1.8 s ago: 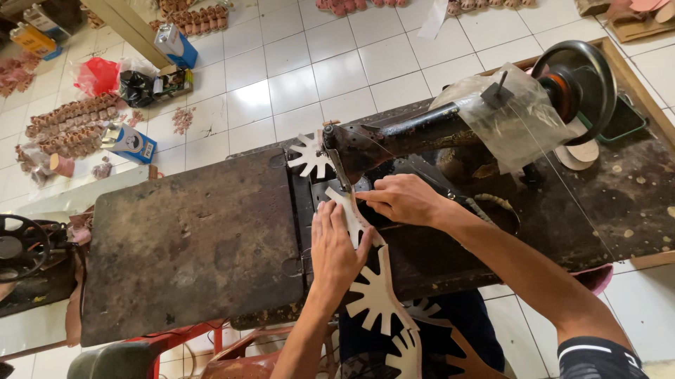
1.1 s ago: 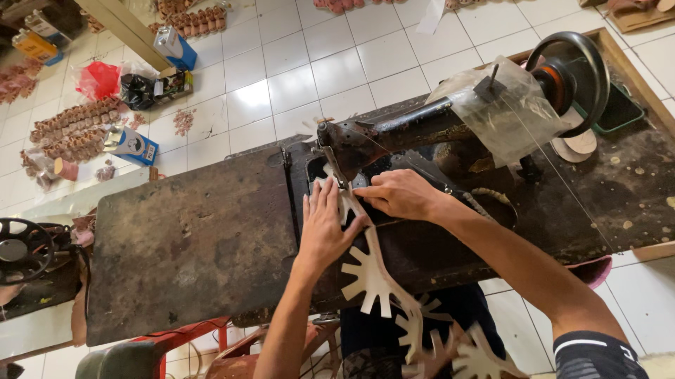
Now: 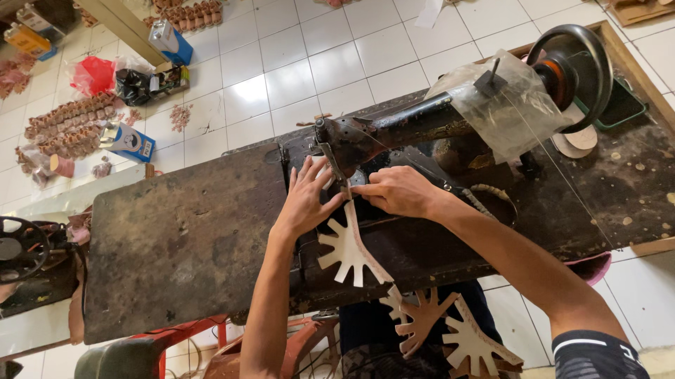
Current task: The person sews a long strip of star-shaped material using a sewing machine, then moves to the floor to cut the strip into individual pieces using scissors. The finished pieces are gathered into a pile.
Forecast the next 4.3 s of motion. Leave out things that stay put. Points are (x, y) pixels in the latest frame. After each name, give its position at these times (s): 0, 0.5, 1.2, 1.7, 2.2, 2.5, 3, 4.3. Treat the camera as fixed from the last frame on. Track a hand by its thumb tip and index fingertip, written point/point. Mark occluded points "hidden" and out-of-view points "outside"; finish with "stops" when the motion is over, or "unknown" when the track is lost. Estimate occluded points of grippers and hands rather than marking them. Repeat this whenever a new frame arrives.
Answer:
long strip of star-shaped material: (352, 248) (346, 237) (337, 216) (331, 221) (335, 220) (338, 222) (337, 230) (365, 273)
left hand: (343, 197)/(338, 165) (332, 182)/(332, 157) (296, 145)/(296, 133) (294, 154)/(294, 127) (294, 146)/(293, 126) (296, 146)/(289, 125) (298, 159)/(291, 146) (346, 233)/(341, 211)
right hand: (366, 199)/(352, 189) (554, 56)/(578, 29) (348, 160)/(344, 151) (334, 156)/(323, 141) (333, 157)/(326, 145) (334, 157)/(327, 150) (352, 168)/(342, 161) (363, 240)/(358, 214)

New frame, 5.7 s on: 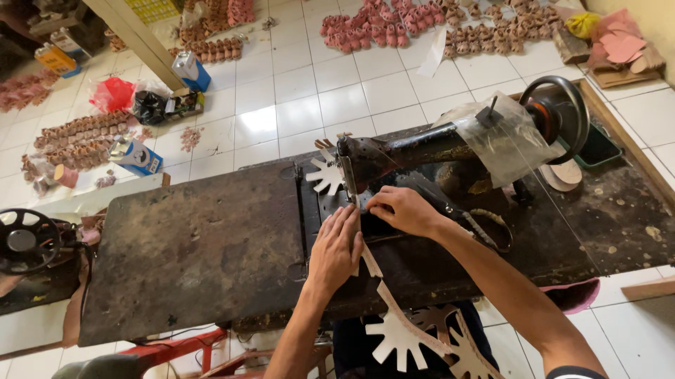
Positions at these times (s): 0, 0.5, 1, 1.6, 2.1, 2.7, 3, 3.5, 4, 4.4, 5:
long strip of star-shaped material: (373, 272) (380, 271) (379, 291) (376, 283) (384, 289) (377, 286) (373, 283) (367, 280) (361, 267) (360, 259) (382, 267)
left hand: (358, 233)/(355, 209) (363, 229)/(355, 209) (373, 242)/(357, 218) (376, 251)/(357, 220) (378, 243)/(351, 222) (375, 229)/(349, 209) (372, 227)/(344, 200) (363, 226)/(347, 195) (358, 214)/(348, 186) (353, 209)/(341, 185) (361, 226)/(359, 210)
right hand: (372, 211)/(370, 206) (378, 293)/(396, 281) (390, 341)/(379, 304) (374, 221)/(362, 207) (375, 220)/(364, 206) (376, 220)/(367, 208) (378, 218)/(369, 207) stops

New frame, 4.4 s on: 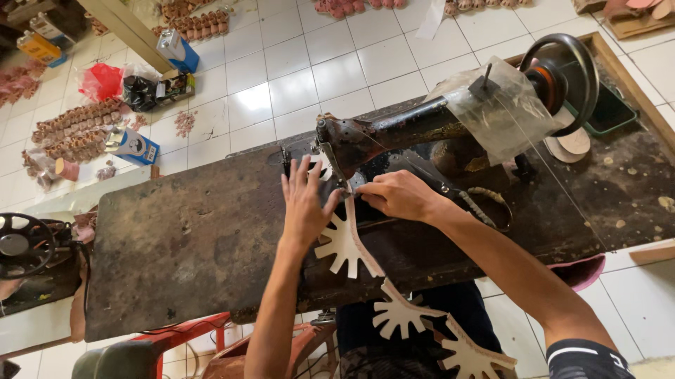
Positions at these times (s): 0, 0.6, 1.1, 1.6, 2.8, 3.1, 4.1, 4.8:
long strip of star-shaped material: (348, 244) (370, 252) (372, 251) (375, 256) (389, 274) (385, 270) (358, 259) (348, 243)
left hand: (339, 193)/(326, 168) (346, 211)/(344, 194) (345, 209)/(342, 193) (353, 224)/(344, 201) (363, 220)/(334, 194) (356, 212)/(332, 184) (342, 207)/(337, 180) (334, 192)/(328, 166)

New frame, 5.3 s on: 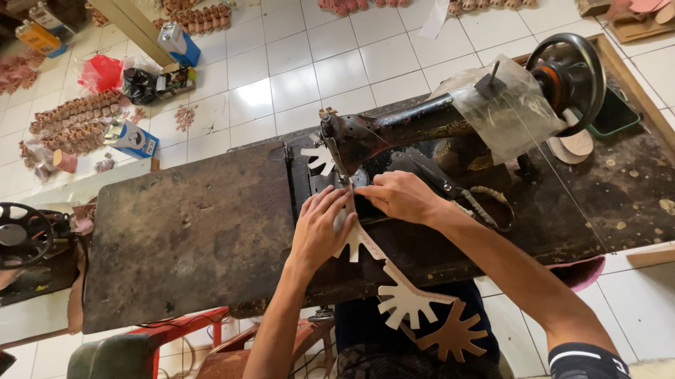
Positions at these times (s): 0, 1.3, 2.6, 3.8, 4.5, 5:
long strip of star-shaped material: (371, 247) (377, 246) (380, 250) (383, 250) (376, 245) (384, 257)
left hand: (353, 214)/(348, 191) (353, 212)/(344, 190) (365, 223)/(348, 200) (367, 216)/(350, 201) (366, 229)/(347, 203) (367, 220)/(335, 191)

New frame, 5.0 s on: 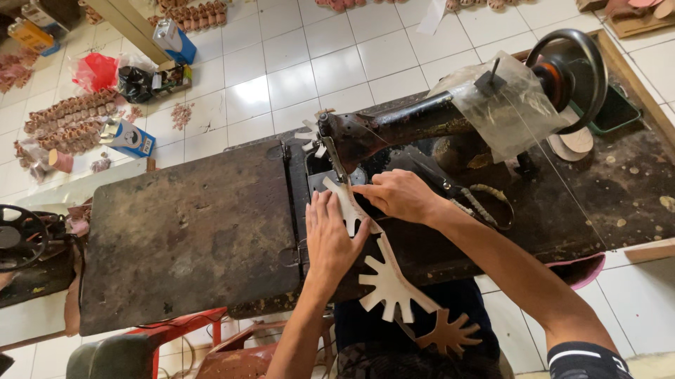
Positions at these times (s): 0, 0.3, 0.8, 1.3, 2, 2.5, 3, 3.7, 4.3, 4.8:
long strip of star-shaped material: (384, 258) (379, 265) (367, 260) (357, 253) (348, 235) (363, 243) (367, 242) (378, 228) (376, 230) (377, 236)
left hand: (367, 221)/(334, 192) (362, 213)/(331, 182) (355, 213)/(333, 176) (346, 203)/(334, 170) (341, 193)/(333, 174) (353, 207)/(347, 190) (361, 225)/(341, 199) (363, 207)/(334, 184) (357, 212)/(331, 180) (348, 207)/(333, 172)

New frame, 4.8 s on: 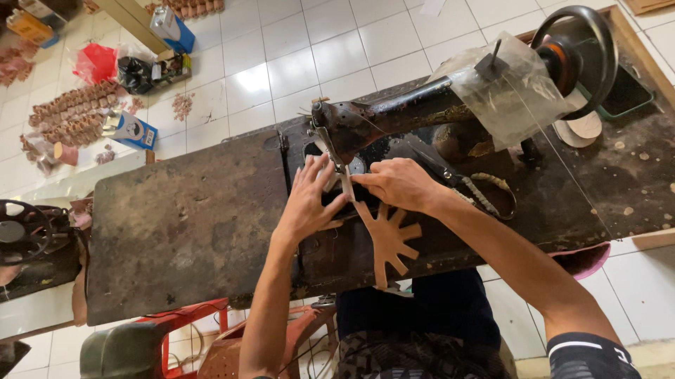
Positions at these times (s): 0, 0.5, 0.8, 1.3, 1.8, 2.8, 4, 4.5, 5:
long strip of star-shaped material: (376, 226) (376, 222) (374, 217) (351, 217) (358, 233) (371, 225) (376, 224) (377, 219) (371, 220)
left hand: (346, 197)/(331, 161) (340, 184)/(336, 153) (338, 178)/(335, 148) (324, 171)/(317, 143) (350, 205)/(343, 183) (361, 211)/(331, 186) (348, 200)/(331, 162) (342, 187)/(340, 153) (336, 178)/(339, 147)
right hand: (366, 187)/(353, 177) (368, 186)/(353, 177) (362, 186)/(362, 175) (359, 213)/(363, 207) (357, 171)/(362, 166) (363, 187)/(352, 179) (364, 185)/(354, 177) (365, 186)/(352, 178) (359, 216)/(370, 193)

